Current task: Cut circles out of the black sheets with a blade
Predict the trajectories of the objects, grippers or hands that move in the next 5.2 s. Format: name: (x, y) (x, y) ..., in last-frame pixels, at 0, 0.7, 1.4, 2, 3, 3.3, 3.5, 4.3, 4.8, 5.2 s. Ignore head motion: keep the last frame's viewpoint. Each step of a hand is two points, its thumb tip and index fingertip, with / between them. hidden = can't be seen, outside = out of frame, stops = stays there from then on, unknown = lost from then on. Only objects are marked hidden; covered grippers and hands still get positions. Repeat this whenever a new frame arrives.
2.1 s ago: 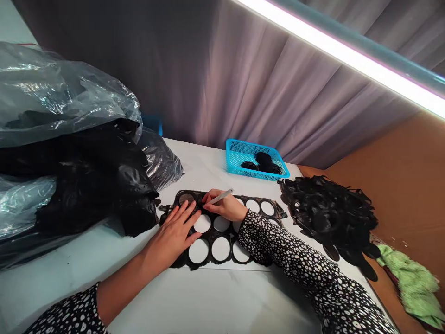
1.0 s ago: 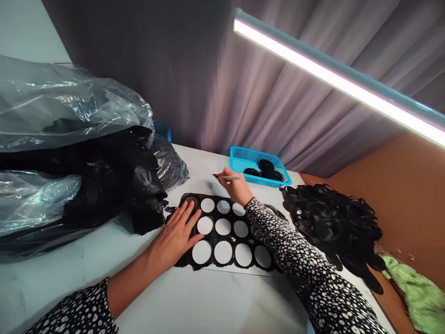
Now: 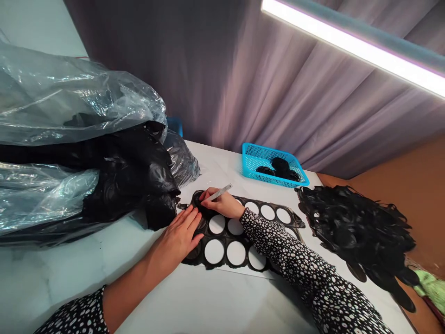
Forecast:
slim craft blade: (218, 193) (244, 172) (215, 216) (238, 196) (215, 250) (204, 296) (237, 218) (354, 282) (342, 282) (386, 251)
black cut circle: hidden (200, 222) (194, 221) (218, 197) hidden hidden hidden hidden hidden hidden
black cut circle: (194, 251) (194, 251) (194, 251) (194, 251) (187, 256) (187, 253) (210, 226) hidden hidden hidden
left hand: (203, 232)/(204, 215) (201, 233)/(204, 215) (195, 259)/(195, 235) (195, 258)/(196, 234) (189, 292)/(192, 268) (184, 290)/(191, 269) (187, 288)/(194, 266) (283, 281)/(292, 264) (294, 283)/(301, 266) (291, 284)/(300, 267)
right hand: (202, 203)/(209, 203) (233, 171)/(233, 174) (197, 227)/(204, 229) (224, 195)/(224, 198) (193, 260)/(204, 264) (189, 269)/(190, 278) (217, 221)/(220, 227) (324, 266)/(323, 273) (313, 268)/(318, 278) (360, 237)/(353, 235)

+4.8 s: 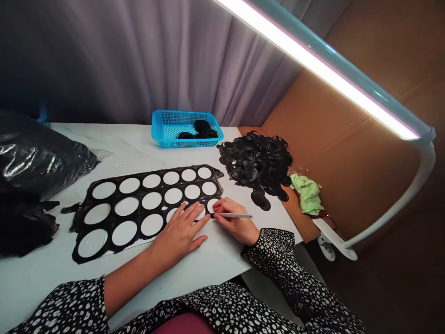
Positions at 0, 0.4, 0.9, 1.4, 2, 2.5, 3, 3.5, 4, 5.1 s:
slim craft blade: (234, 215) (262, 180) (228, 188) (220, 211) (224, 172) (219, 181) (239, 144) (205, 176) (200, 197) (208, 198)
left hand: (206, 234)/(211, 217) (204, 235)/(210, 219) (206, 222)/(207, 202) (205, 222)/(208, 204) (204, 204)/(205, 188) (205, 205)/(206, 189) (202, 205)/(204, 189) (189, 206)/(189, 189) (189, 206)/(188, 189) (187, 225)/(189, 208)
right hand: (216, 216)/(219, 221) (249, 176)/(246, 177) (210, 194)/(214, 198) (208, 199)/(204, 197) (207, 177)/(209, 180) (205, 184)/(205, 186) (228, 144)/(230, 150) (188, 184)/(194, 186) (188, 188)/(187, 189) (193, 203)/(194, 207)

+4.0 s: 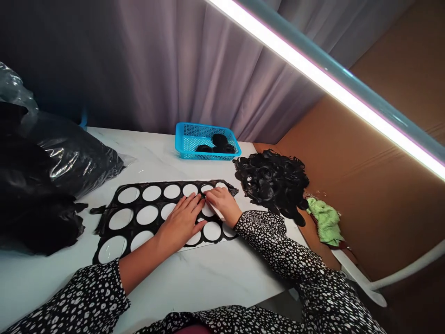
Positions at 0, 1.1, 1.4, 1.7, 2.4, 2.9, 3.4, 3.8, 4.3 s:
slim craft blade: (217, 211) (226, 214) (227, 214) (223, 234) (260, 208) (235, 238) (232, 252) (266, 206) (215, 247)
bunch of thin black rings: hidden hidden hidden hidden (226, 207) (220, 218) (214, 229) (239, 198) hidden
left hand: (206, 219)/(206, 201) (203, 239)/(206, 221) (203, 239)/(207, 221) (204, 241)/(206, 222) (202, 260)/(210, 239) (201, 260)/(210, 243) (197, 260)/(209, 243) (192, 266)/(205, 244) (180, 275)/(189, 252)
right hand: (206, 200)/(204, 201) (211, 217)/(212, 221) (210, 218)/(211, 222) (207, 223)/(205, 224) (236, 210)/(239, 215) (215, 241)/(215, 244) (220, 231)/(215, 229) (246, 201)/(246, 206) (193, 251)/(194, 255)

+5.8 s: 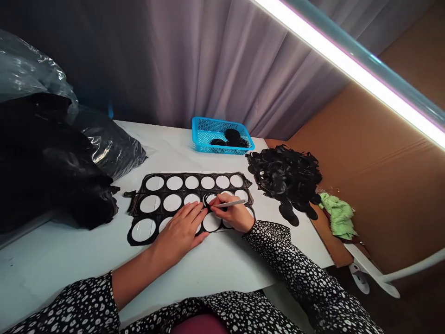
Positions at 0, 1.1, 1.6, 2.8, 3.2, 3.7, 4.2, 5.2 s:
slim craft blade: (230, 203) (226, 180) (224, 186) (287, 186) (275, 164) (247, 163) (274, 166) (224, 180)
black sheet with round holes: (191, 204) (191, 204) (191, 204) (191, 204) (191, 204) (192, 202) (209, 198) (208, 201)
bunch of thin black rings: (207, 201) (206, 181) (205, 182) (279, 187) hidden hidden hidden (209, 180)
left hand: (208, 231)/(208, 210) (206, 208)/(207, 192) (205, 208)/(207, 192) (246, 185)/(253, 160) (244, 225)/(253, 216) (255, 217)/(258, 223) (276, 217)/(281, 221) (205, 210)/(207, 193)
right hand: (212, 208)/(218, 212) (210, 185)/(216, 188) (208, 191)/(210, 192) (297, 187)/(292, 193) (252, 164)/(259, 169) (244, 171)/(240, 171) (261, 167)/(263, 171) (209, 186)/(214, 187)

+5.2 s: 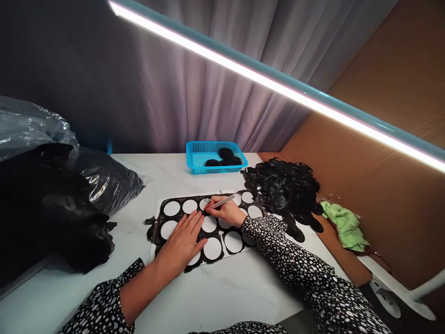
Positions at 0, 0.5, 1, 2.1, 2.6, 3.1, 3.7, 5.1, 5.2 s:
slim craft blade: (222, 201) (231, 186) (254, 191) (227, 226) (287, 205) (358, 225) (235, 251) (213, 258) (212, 260)
bunch of thin black rings: (207, 203) (219, 183) (233, 198) hidden (276, 201) (254, 218) (231, 236) (205, 243) (204, 245)
left hand: (207, 236)/(207, 217) (205, 237)/(207, 218) (202, 240)/(205, 225) (200, 251)/(207, 234) unknown
right hand: (208, 209)/(213, 210) (225, 186)/(223, 188) (237, 189)/(241, 189) (221, 213)/(219, 214) (291, 200)/(295, 203) (324, 220)/(324, 222) (214, 260)/(222, 264) (194, 268)/(200, 273) (194, 268)/(198, 273)

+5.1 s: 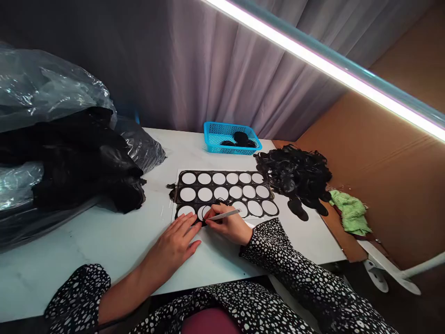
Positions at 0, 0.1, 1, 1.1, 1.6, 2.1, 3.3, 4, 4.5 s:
slim craft blade: (223, 215) (222, 217) (266, 178) (264, 178) (225, 191) (217, 206) (215, 178) (232, 149) (204, 171)
bunch of thin black rings: (217, 203) (215, 205) (244, 182) (242, 178) (222, 182) (217, 190) (213, 170) (221, 154) (198, 169)
left hand: (198, 238)/(204, 225) (197, 238)/(204, 225) (193, 229)/(199, 219) (195, 219)/(200, 209) (199, 214)/(203, 202) (197, 217)/(203, 204) (201, 204)/(201, 189) (199, 205)/(201, 190) (189, 208)/(189, 195)
right hand: (206, 220)/(211, 224) (206, 221)/(210, 224) (246, 175)/(251, 179) (245, 175)/(249, 176) (208, 197)/(215, 198) (204, 206)/(204, 207) (201, 184)/(208, 186) (222, 155)/(223, 156) (188, 180)/(196, 179)

